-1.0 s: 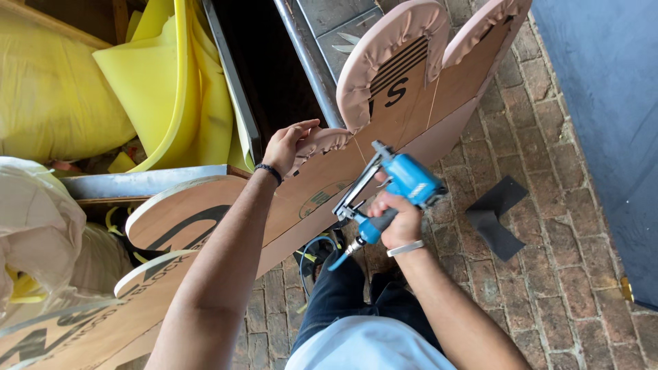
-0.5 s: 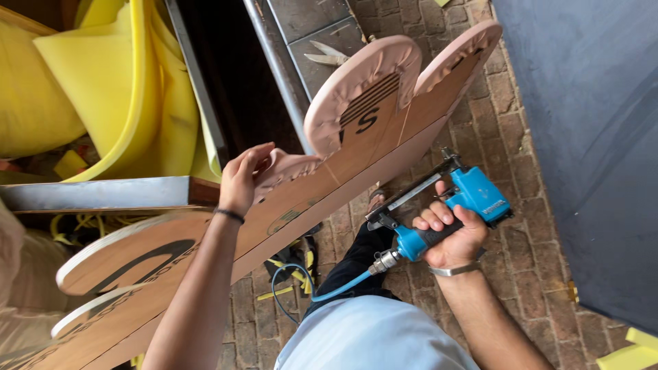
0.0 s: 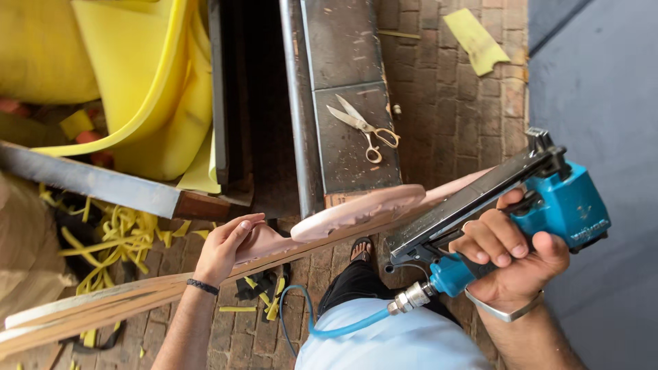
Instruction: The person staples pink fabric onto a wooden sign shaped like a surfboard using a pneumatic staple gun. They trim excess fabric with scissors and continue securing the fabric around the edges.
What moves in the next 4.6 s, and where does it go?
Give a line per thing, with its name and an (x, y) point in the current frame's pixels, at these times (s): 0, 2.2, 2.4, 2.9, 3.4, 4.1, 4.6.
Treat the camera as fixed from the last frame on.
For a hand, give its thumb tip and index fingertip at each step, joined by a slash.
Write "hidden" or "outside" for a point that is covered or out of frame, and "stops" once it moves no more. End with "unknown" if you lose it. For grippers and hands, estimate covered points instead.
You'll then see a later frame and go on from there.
blue pneumatic staple gun: (519, 214) (255, 188) (240, 179) (220, 191) (234, 290) outside outside
scalloped plywood board with pink fabric trim: (272, 252) (316, 226) (300, 237) (264, 248) (222, 284) outside outside
left hand: (247, 223)/(258, 218) (464, 258)/(455, 262) (447, 211)/(419, 219) (431, 167)/(377, 194) (427, 220)/(386, 239) outside outside
right hand: (548, 238)/(514, 215) (225, 160)/(220, 152) (226, 177)/(217, 169) (261, 218)/(228, 228) (279, 301)/(256, 305) outside outside

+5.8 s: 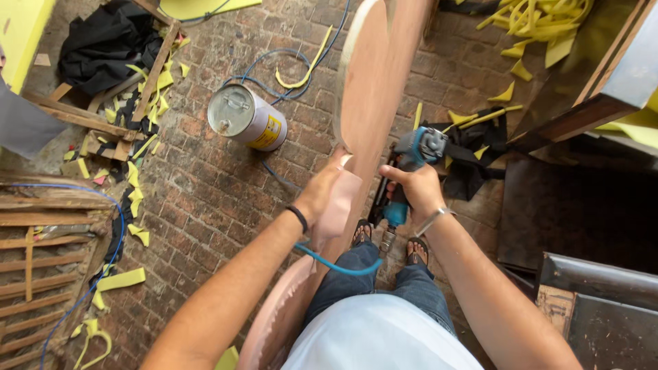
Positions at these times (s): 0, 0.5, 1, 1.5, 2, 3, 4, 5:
blue pneumatic staple gun: (409, 170) (365, 178) (377, 190) (560, 145) (461, 230) (361, 207) (358, 217) (360, 248)
scalloped plywood board with pink fabric trim: (350, 180) (340, 178) (343, 173) (343, 186) (346, 185) (343, 180) (346, 185) (342, 204)
left hand: (338, 165)/(343, 151) (329, 177)/(321, 154) (330, 196)/(321, 154) (332, 189)/(325, 156) (328, 189)/(322, 153) (312, 221)/(319, 175) (323, 194)/(303, 202) (304, 245)/(307, 187)
right hand: (383, 170)/(392, 171) (341, 186)/(353, 180) (373, 206)/(369, 192) (557, 156)/(554, 163) (479, 250)/(462, 212) (369, 229)/(372, 222) (364, 236)/(368, 227) (371, 262)/(361, 239)

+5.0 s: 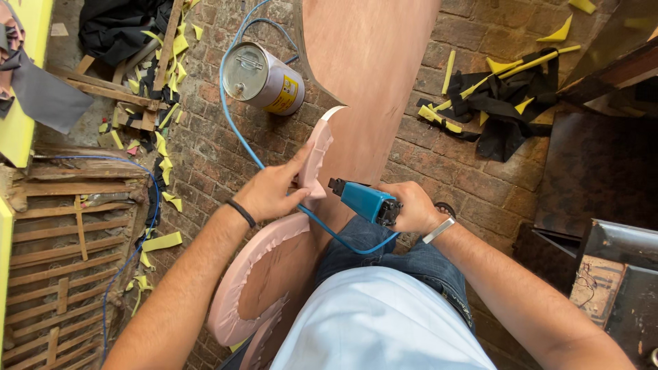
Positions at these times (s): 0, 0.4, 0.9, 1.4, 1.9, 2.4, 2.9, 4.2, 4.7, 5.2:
blue pneumatic staple gun: (367, 202) (364, 215) (347, 200) (347, 206) (344, 214) (353, 212) (353, 207) (533, 205) (528, 198) (481, 183)
scalloped plywood board with pink fabric trim: (344, 154) (341, 153) (338, 151) (340, 154) (341, 153) (342, 151) (342, 150) (367, 120) stops
left hand: (305, 199)/(304, 136) (313, 189)/(313, 140) (303, 183)/(313, 141) (304, 182)/(312, 140) (303, 180)/(311, 138) (303, 180)/(311, 138) (305, 180)/(312, 137) (488, 216)/(484, 178) (490, 199)/(509, 193) (366, 161)/(366, 157)
right hand: (379, 217)/(368, 194) (374, 230)/(364, 202) (356, 215)/(346, 187) (365, 219)/(350, 194) (353, 229)/(346, 202) (367, 228)/(353, 196) (370, 219)/(356, 193) (544, 213)/(525, 183) (542, 209)/(519, 185) (446, 209)/(442, 179)

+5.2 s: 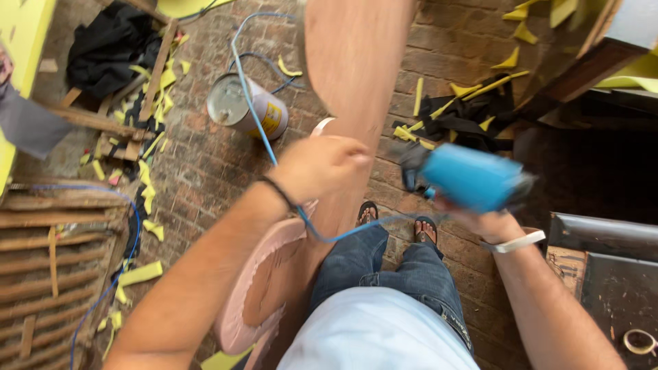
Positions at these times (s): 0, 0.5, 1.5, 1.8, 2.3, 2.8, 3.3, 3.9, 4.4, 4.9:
blue pneumatic staple gun: (463, 178) (350, 219) (345, 202) (359, 200) (409, 148) outside (235, 322) (312, 332) outside outside
scalloped plywood board with pink fabric trim: (344, 128) (334, 168) (331, 164) (336, 163) (326, 148) (333, 146) (324, 197) (386, 238) (484, 246) (555, 239)
left hand: (357, 161)/(356, 160) (262, 263)/(259, 244) (256, 259)/(249, 242) (252, 254)/(242, 240) (253, 238)/(229, 231) (264, 297)/(251, 293) (284, 340)/(279, 330) outside outside outside
right hand: (434, 205)/(427, 177) (362, 229)/(345, 206) (351, 216)/(344, 192) (367, 216)/(361, 200) (403, 176)/(382, 157) outside (242, 316)/(217, 323) (322, 323)/(310, 323) outside outside

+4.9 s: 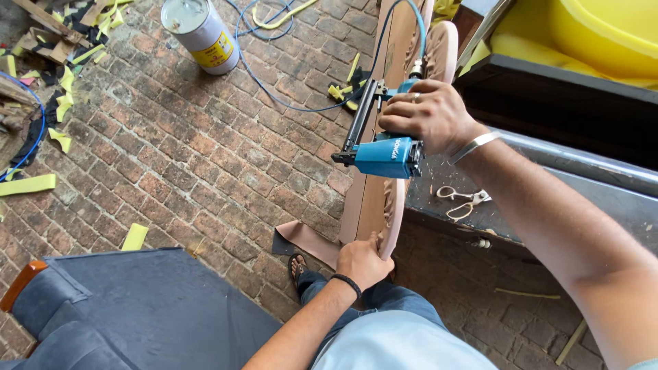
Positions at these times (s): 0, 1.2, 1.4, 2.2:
blue pneumatic staple gun: (382, 142) (256, 126) (211, 120) outside
scalloped plywood board with pink fabric trim: (396, 108) (482, 84) stops
left hand: (388, 258)/(375, 242) (235, 190)/(224, 168) (182, 171)/(158, 141) (58, 25)/(56, 26)
right hand: (389, 133)/(380, 121) (244, 142)/(249, 128) (204, 127)/(210, 128) outside/(89, 6)

